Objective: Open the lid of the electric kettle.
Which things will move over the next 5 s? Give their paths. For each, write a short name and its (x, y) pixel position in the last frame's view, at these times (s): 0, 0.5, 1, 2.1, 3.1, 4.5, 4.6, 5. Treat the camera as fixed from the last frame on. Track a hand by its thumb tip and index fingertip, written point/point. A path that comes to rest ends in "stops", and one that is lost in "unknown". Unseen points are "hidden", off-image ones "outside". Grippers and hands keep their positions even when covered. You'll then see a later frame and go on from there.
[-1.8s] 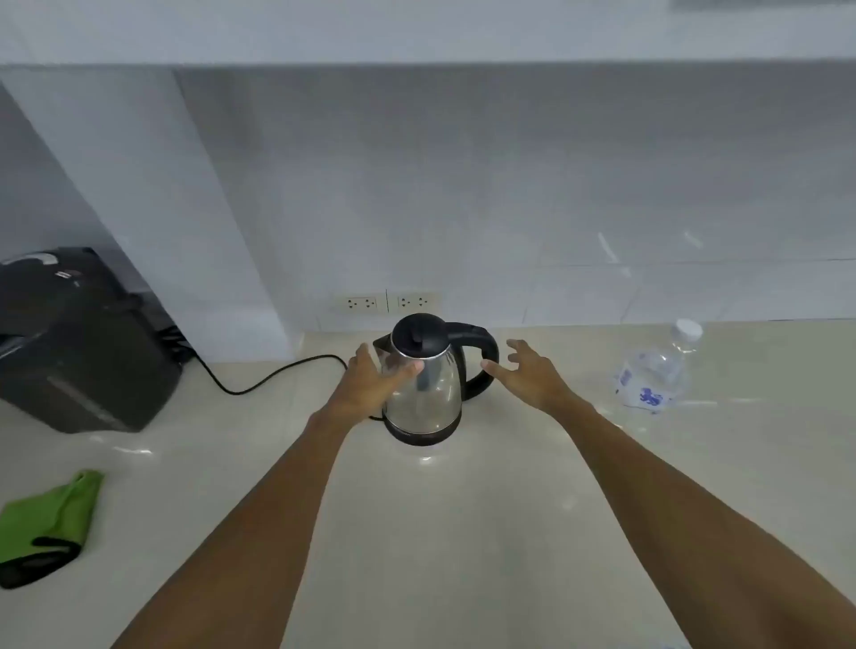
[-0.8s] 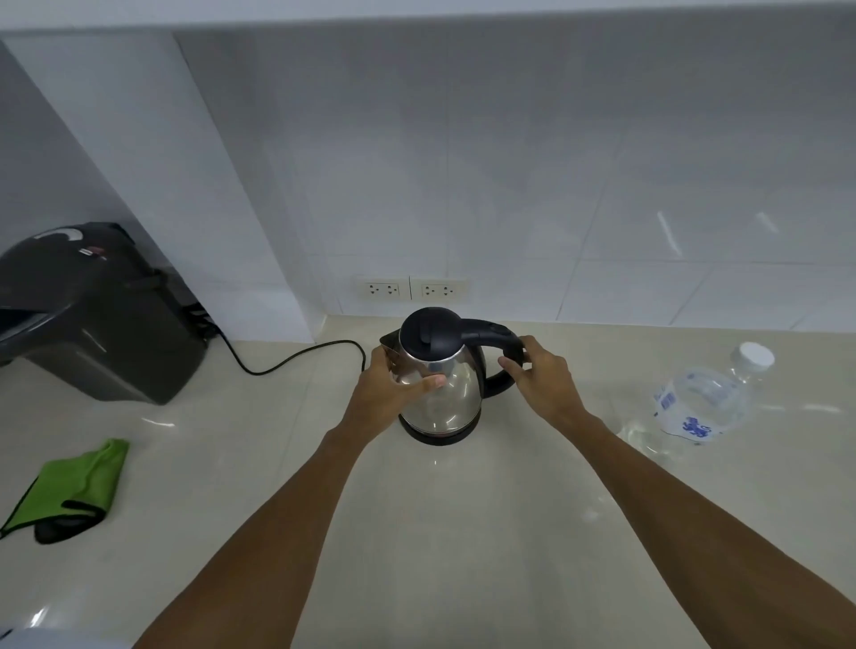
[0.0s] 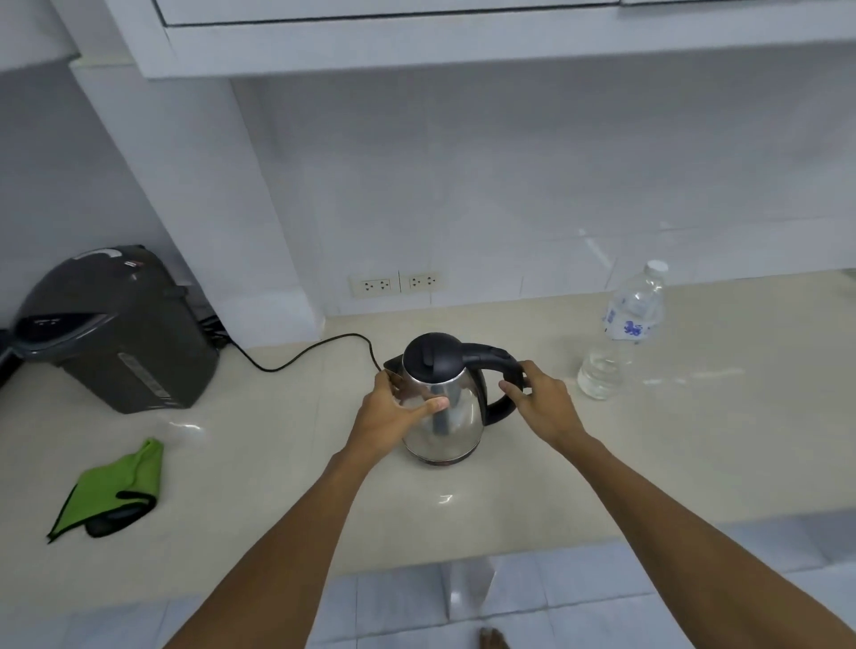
steel electric kettle: (444, 407) (445, 434) (450, 420) stops
black hinged kettle lid: (433, 356) (437, 384) (445, 376) (428, 373) (448, 360) (499, 343) (505, 343) (516, 351)
left hand: (445, 400)/(408, 375) (452, 429)/(408, 402) (461, 414)/(415, 392) (452, 420)/(408, 382) (451, 422)/(410, 382) (451, 422)/(414, 391) stops
right hand: (505, 383)/(511, 375) (506, 409)/(513, 401) (509, 398)/(514, 388) (439, 365)/(458, 364) (456, 346)/(461, 357) (517, 353)/(500, 346) (521, 356)/(505, 349) (528, 361)/(515, 356)

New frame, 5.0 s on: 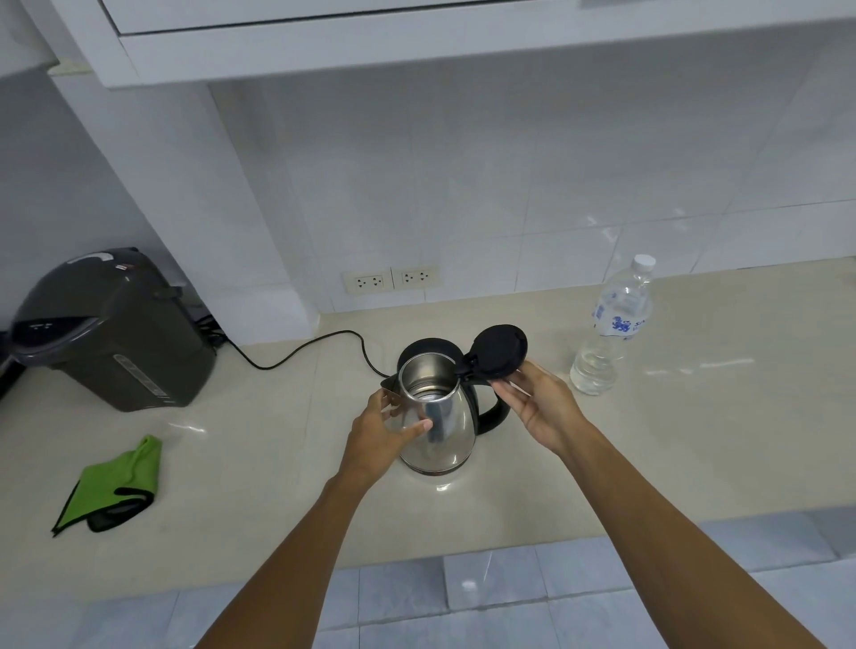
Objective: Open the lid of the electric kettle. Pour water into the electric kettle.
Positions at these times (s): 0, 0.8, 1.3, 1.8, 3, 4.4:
clear plastic water bottle: (614, 327) (614, 327) (629, 318) (618, 318) (405, 446) (331, 438)
white bottle cap: (643, 262) (643, 262) (644, 258) (649, 265) (511, 307) (509, 387)
left hand: (430, 424)/(400, 393) (618, 364)/(556, 297) (662, 327)/(605, 284) (652, 326)/(620, 294) (461, 440)/(424, 384) (372, 450)/(345, 387)
right hand: (508, 361)/(497, 355) (623, 310)/(630, 301) (639, 263)/(644, 255) (647, 268)/(659, 266) (514, 330)/(482, 325) (511, 398)/(488, 387)

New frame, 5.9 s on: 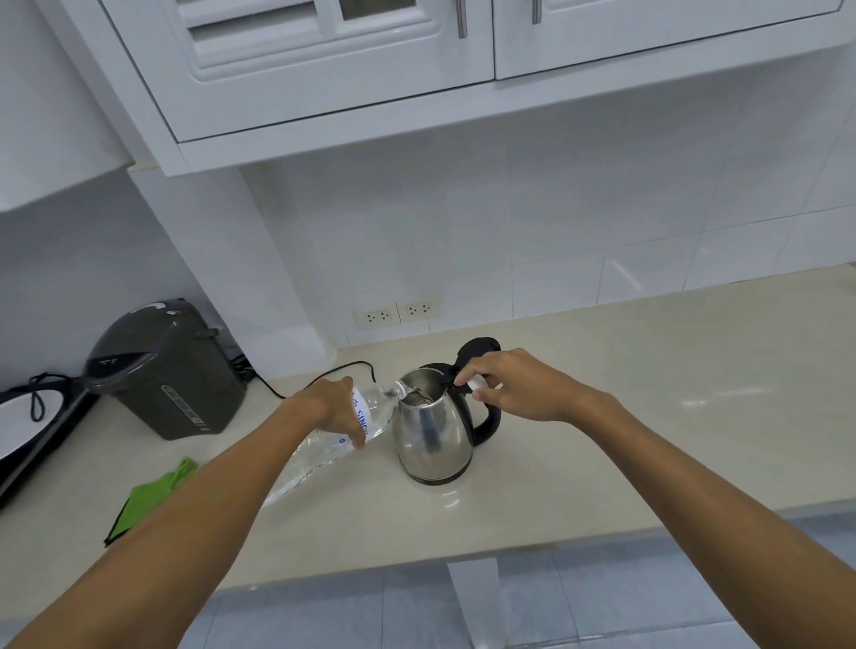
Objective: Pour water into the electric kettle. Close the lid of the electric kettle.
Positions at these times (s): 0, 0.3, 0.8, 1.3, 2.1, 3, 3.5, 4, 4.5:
clear plastic water bottle: (334, 440) (333, 440) (335, 439) (346, 440) (366, 459) (445, 436) (578, 373) (581, 342) (578, 343)
white bottle cap: (476, 384) (480, 382) (483, 385) (439, 350) (396, 358) (459, 340) (582, 304) (587, 286) (587, 284)
left hand: (364, 446)/(347, 399) (365, 444)/(347, 396) (369, 440)/(349, 389) (390, 420)/(363, 378) (409, 445)/(372, 403) (481, 422)/(440, 388) (612, 368)/(569, 348) (604, 341)/(568, 325) (599, 352)/(558, 329)
right hand: (475, 392)/(458, 386) (479, 391)/(460, 385) (480, 391)/(467, 382) (440, 355)/(431, 348) (393, 357)/(388, 355) (426, 351)/(469, 347) (563, 315)/(589, 310) (573, 295)/(589, 290) (574, 293)/(594, 271)

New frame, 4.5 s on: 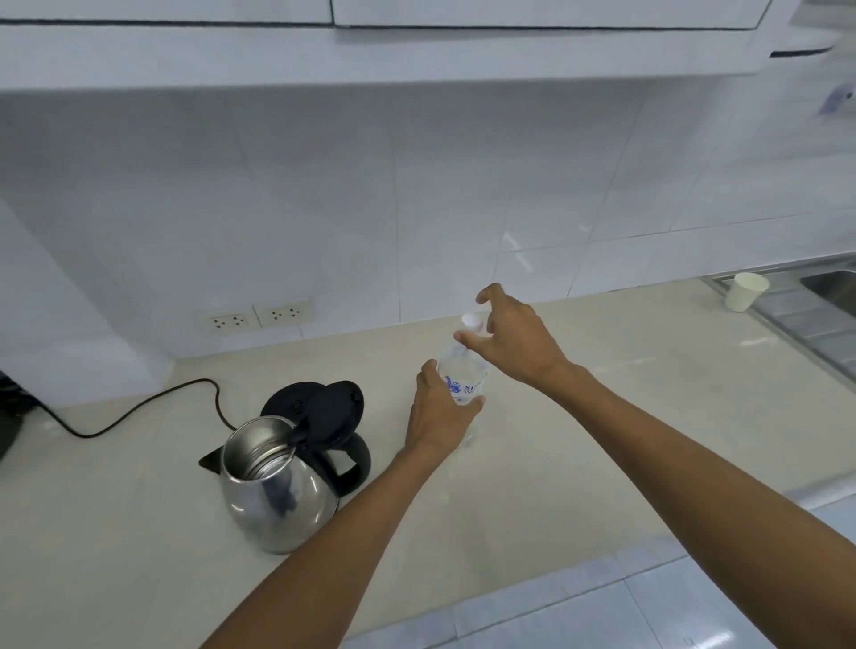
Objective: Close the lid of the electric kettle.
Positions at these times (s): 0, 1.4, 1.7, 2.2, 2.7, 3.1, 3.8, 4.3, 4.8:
steel electric kettle: (278, 488) (278, 488) (278, 488) (278, 488) (278, 488) (280, 489) (283, 470) (279, 382) (287, 384)
black hinged kettle lid: (333, 411) (299, 406) (242, 438) (249, 444) (256, 444) (262, 443) (260, 420) (256, 332) (266, 337)
left hand: (483, 395)/(440, 363) (252, 497)/(191, 448) (250, 499)/(216, 459) (253, 499)/(216, 456) (254, 497)/(219, 457) (255, 499)/(223, 462) (252, 475)/(224, 435) (251, 373)/(226, 345) (262, 371)/(238, 350)
right hand: (457, 331)/(480, 302) (299, 437)/(302, 379) (228, 473)/(231, 402) (237, 482)/(252, 410) (293, 477)/(325, 403) (338, 461)/(348, 438) (344, 429)/(353, 417) (332, 339)/(342, 333) (334, 345)/(342, 340)

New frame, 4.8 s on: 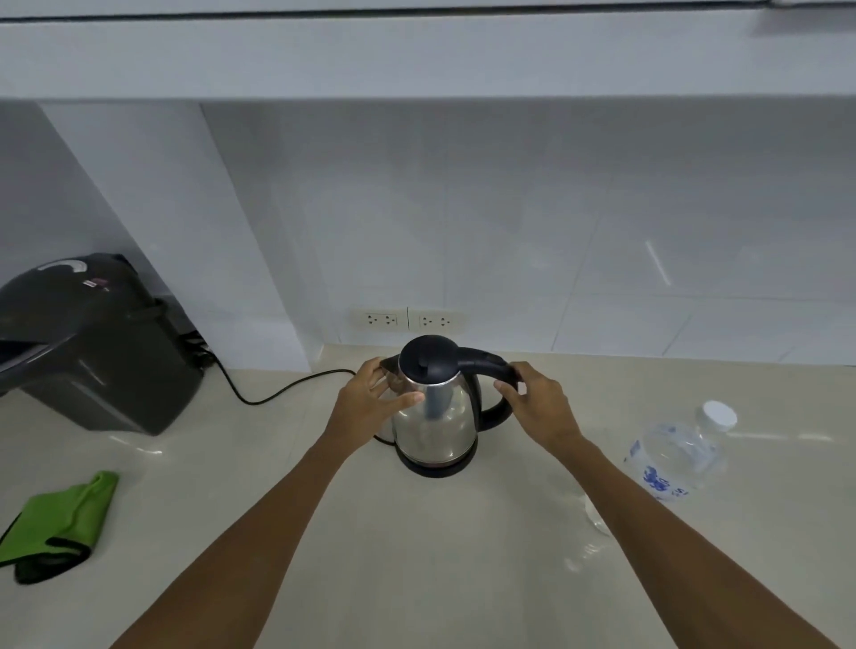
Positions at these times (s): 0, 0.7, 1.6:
right hand: (500, 383)/(506, 376) (504, 391)/(509, 383) (515, 366)/(510, 390)

